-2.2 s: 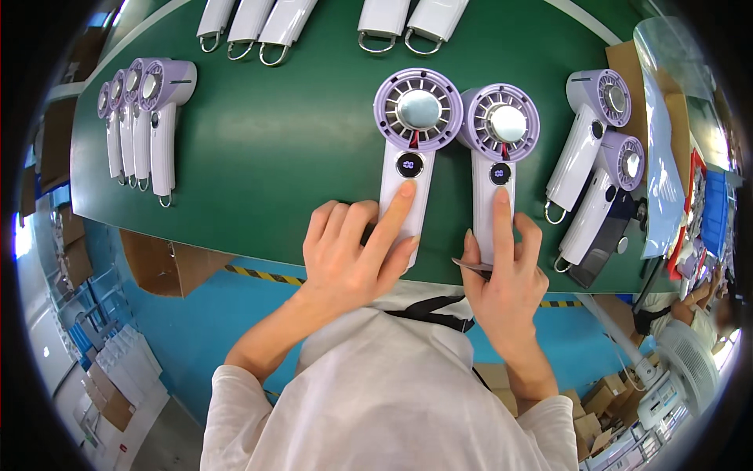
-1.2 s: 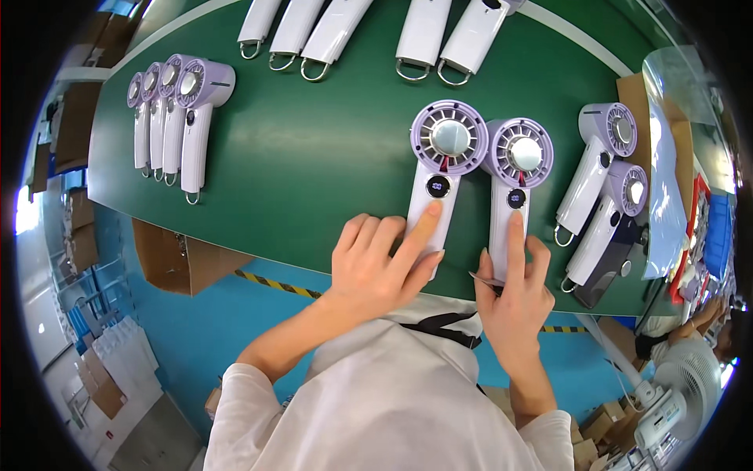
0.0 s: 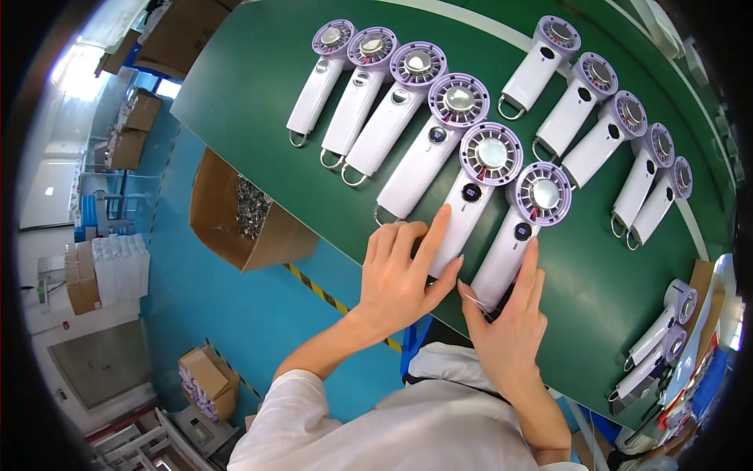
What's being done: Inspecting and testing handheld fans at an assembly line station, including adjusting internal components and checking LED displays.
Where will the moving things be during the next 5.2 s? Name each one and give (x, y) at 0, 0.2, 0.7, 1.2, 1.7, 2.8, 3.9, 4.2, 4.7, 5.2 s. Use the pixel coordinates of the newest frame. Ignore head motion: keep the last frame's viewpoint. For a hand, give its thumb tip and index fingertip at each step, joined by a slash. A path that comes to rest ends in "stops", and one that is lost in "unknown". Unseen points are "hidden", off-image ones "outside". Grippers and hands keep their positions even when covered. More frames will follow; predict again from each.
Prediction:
lavender handheld fan: (468, 198) (455, 185) (422, 147) (425, 159) stops
lavender handheld fan: (520, 237) (505, 221) (475, 183) (469, 191) stops
lavender handheld fan: (644, 177) (644, 177) (644, 177) (644, 177) (640, 196) (581, 282) (576, 285) stops
lavender handheld fan: (664, 201) (664, 201) (664, 201) (663, 201) (642, 273) (615, 309) stops
metal tweezers: (475, 300) (461, 286) (435, 248) (645, 204) (606, 294) (572, 361) stops
left hand: (450, 260)/(443, 210) (435, 247)/(429, 195) (406, 203)/(400, 156) (590, 228)/(604, 190) (618, 231)/(635, 197) (551, 327)/(578, 294) stops
right hand: (464, 289)/(535, 240) (451, 273)/(522, 224) (434, 246)/(495, 192) (642, 208)/(668, 199) (610, 290)/(642, 272) (573, 334)/(611, 315) stops

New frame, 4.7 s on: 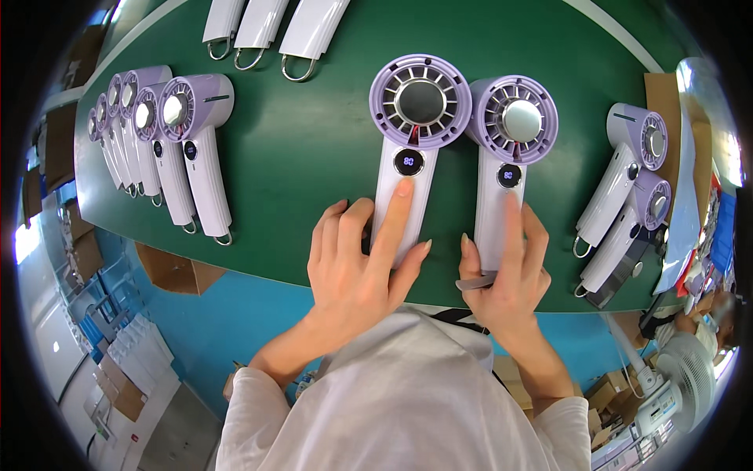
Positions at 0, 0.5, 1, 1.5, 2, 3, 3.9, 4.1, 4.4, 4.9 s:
lavender handheld fan: (408, 167) (402, 164) (406, 165) (425, 163) (411, 161) (400, 171) (387, 209) stops
lavender handheld fan: (508, 180) (505, 180) (504, 178) (511, 183) (508, 179) (513, 223) (505, 250) stops
lavender handheld fan: (261, 21) (261, 21) (261, 21) (261, 21) (261, 21) (261, 21) outside outside outside (559, 165)
lavender handheld fan: (314, 26) (314, 26) (314, 26) (314, 26) (314, 26) (314, 26) outside outside (631, 90) (619, 211)
metal tweezers: (475, 281) (473, 278) (473, 278) (489, 275) (476, 274) (462, 303) outside (570, 1) (618, 141) (590, 304)
left hand: (416, 241)/(407, 185) (411, 240)/(400, 184) (414, 237)/(405, 181) (423, 240)/(414, 182) (412, 235)/(405, 180) (413, 263)/(374, 213) outside outside (566, 24)/outside (583, 245)/(618, 195)
right hand: (471, 233)/(509, 191) (466, 232)/(499, 190) (474, 235)/(504, 191) (478, 233)/(510, 192) (471, 233)/(506, 189) (447, 291)/(504, 205) outside (572, 20)/(593, 3) (614, 154)/(660, 125) (591, 274)/(638, 240)

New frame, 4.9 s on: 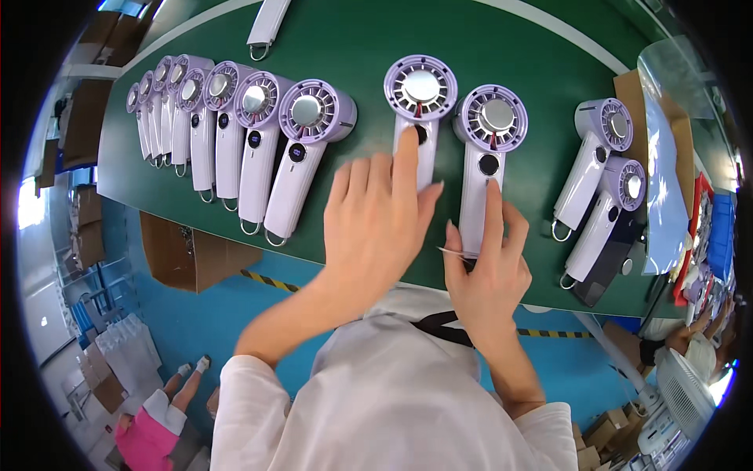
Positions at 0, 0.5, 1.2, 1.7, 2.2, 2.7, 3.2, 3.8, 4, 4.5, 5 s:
lavender handheld fan: (415, 141) (438, 157) (432, 163) (431, 162) (430, 158) (430, 158) (429, 156) (436, 158) (430, 157) (427, 157) (360, 165)
lavender handheld fan: (487, 171) (497, 193) (497, 195) (495, 194) (493, 190) (493, 190) (492, 188) (496, 190) (492, 189) (490, 188) (418, 186)
metal tweezers: (458, 253) (473, 280) (468, 284) (470, 282) (470, 277) (472, 278) (469, 277) (476, 276) (473, 275) (468, 274) (395, 280)
left hand: (423, 189)/(411, 131) (437, 233)/(433, 173) (432, 236)/(431, 175) (436, 239)/(431, 174) (436, 238)/(431, 170) (437, 237)/(430, 170) (434, 236)/(430, 169) (443, 237)/(435, 172) (437, 235)/(429, 168) (433, 235)/(429, 170) (359, 240)/(358, 185)
right hand: (461, 228)/(494, 183) (470, 250)/(495, 205) (463, 247)/(490, 203) (464, 247)/(491, 202) (461, 244)/(493, 199) (461, 244)/(495, 200) (462, 242)/(491, 197) (470, 244)/(493, 200) (467, 244)/(490, 200) (460, 241)/(488, 196) (386, 258)/(423, 197)

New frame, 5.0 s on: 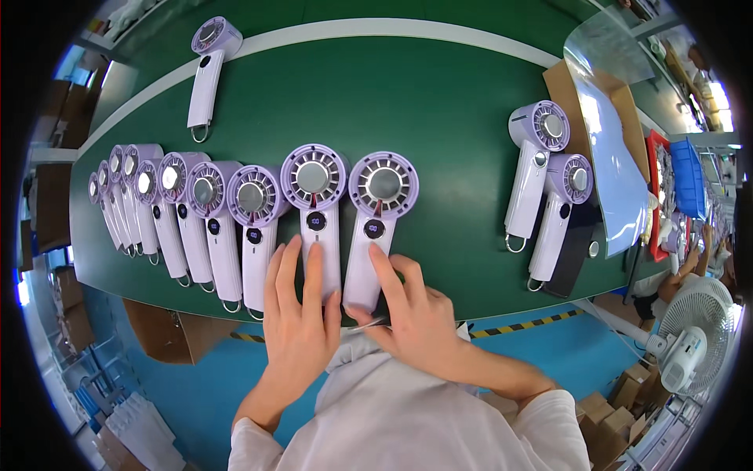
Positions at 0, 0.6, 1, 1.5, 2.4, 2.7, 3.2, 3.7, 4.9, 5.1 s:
lavender handheld fan: (207, 74) (216, 70) (213, 68) (210, 77) (388, 173) (382, 146) (384, 145) (361, 144) (272, 205) (269, 198)
lavender handheld fan: (533, 168) (533, 168) (533, 168) (520, 159) (522, 157) (514, 156) (503, 149) (499, 151) (621, 276) (614, 270)
metal tweezers: (372, 323) (491, 55) (517, 67) stops
left hand: (331, 294)/(318, 248) (233, 65)/(203, 62) (224, 64)/(206, 70) (211, 23)/(236, 35) (391, 194)/(392, 167) (386, 157)/(391, 131) (401, 156)/(403, 120) (375, 156)/(381, 128) (261, 245)/(271, 157) (258, 232)/(270, 150)
right hand: (359, 306)/(379, 245) (491, 58)/(489, 54) (555, 80)/(551, 68) (512, 160)/(537, 169) (523, 162)/(497, 138) (515, 167)/(488, 135) (507, 156)/(474, 129) (500, 160)/(469, 131) (617, 322)/(598, 247) (614, 314)/(597, 240)

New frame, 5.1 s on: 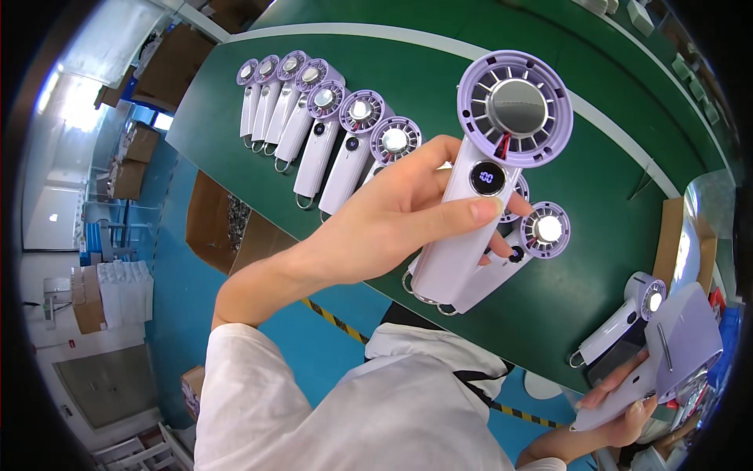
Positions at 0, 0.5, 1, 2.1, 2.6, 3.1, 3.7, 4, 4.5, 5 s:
lavender handheld fan: (485, 184) (499, 60) (493, 78) (468, 79) (482, 96) stops
lavender handheld fan: (651, 367) (630, 305) (605, 267) (600, 257) (628, 241) stops
lavender handheld fan: (624, 319) (624, 319) (624, 319) (624, 319) (624, 319) (618, 325) (642, 339) (639, 330) (629, 322) (624, 335)
left hand: (491, 203)/(500, 151) (509, 61)/(515, 65) (506, 76)/(506, 83) (490, 94)/(458, 75) (458, 95)/(453, 67) (541, 239)/(564, 223) (583, 258)/(606, 251) (583, 265)/(606, 256) (544, 314)/(568, 299) (516, 348)/(534, 330)
right hand: (636, 402)/(647, 343) (626, 312)/(618, 275) (601, 270)/(589, 252) (593, 255)/(591, 245) (615, 300)/(643, 296) (604, 322)/(619, 329) (644, 343)/(641, 313) (640, 332)/(636, 301) (628, 330)/(622, 300) (616, 354)/(611, 316)

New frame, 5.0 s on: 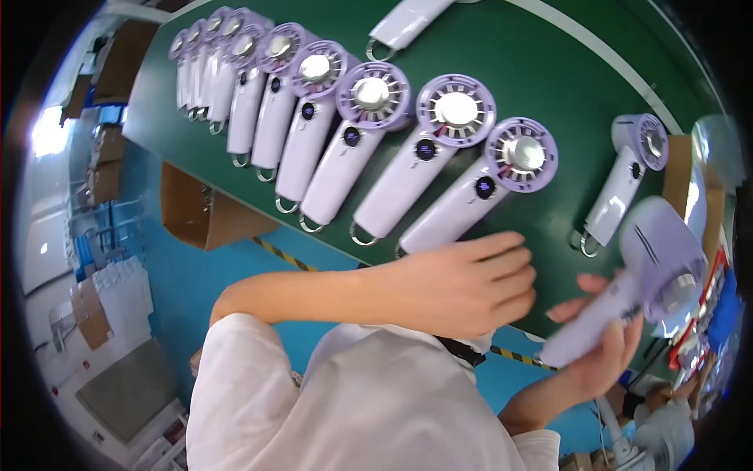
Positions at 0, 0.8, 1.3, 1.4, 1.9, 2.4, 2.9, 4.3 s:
lavender handheld fan: (628, 297) (576, 232) (565, 226) (564, 227) (563, 221) (572, 223) (576, 224) (582, 220)
left hand: (497, 307)/(519, 285) (462, 256)/(479, 241) (471, 257)/(485, 237) (472, 257)/(485, 238) (473, 257)/(486, 238) (481, 271)/(497, 248) (376, 184)/(383, 165) (244, 91)/(233, 65)
right hand: (619, 322)/(612, 270) (571, 238)/(569, 203) (562, 230)/(557, 202) (560, 230)/(556, 204) (558, 223)/(551, 199) (567, 227)/(559, 200) (572, 225)/(567, 203) (576, 208)/(592, 218)

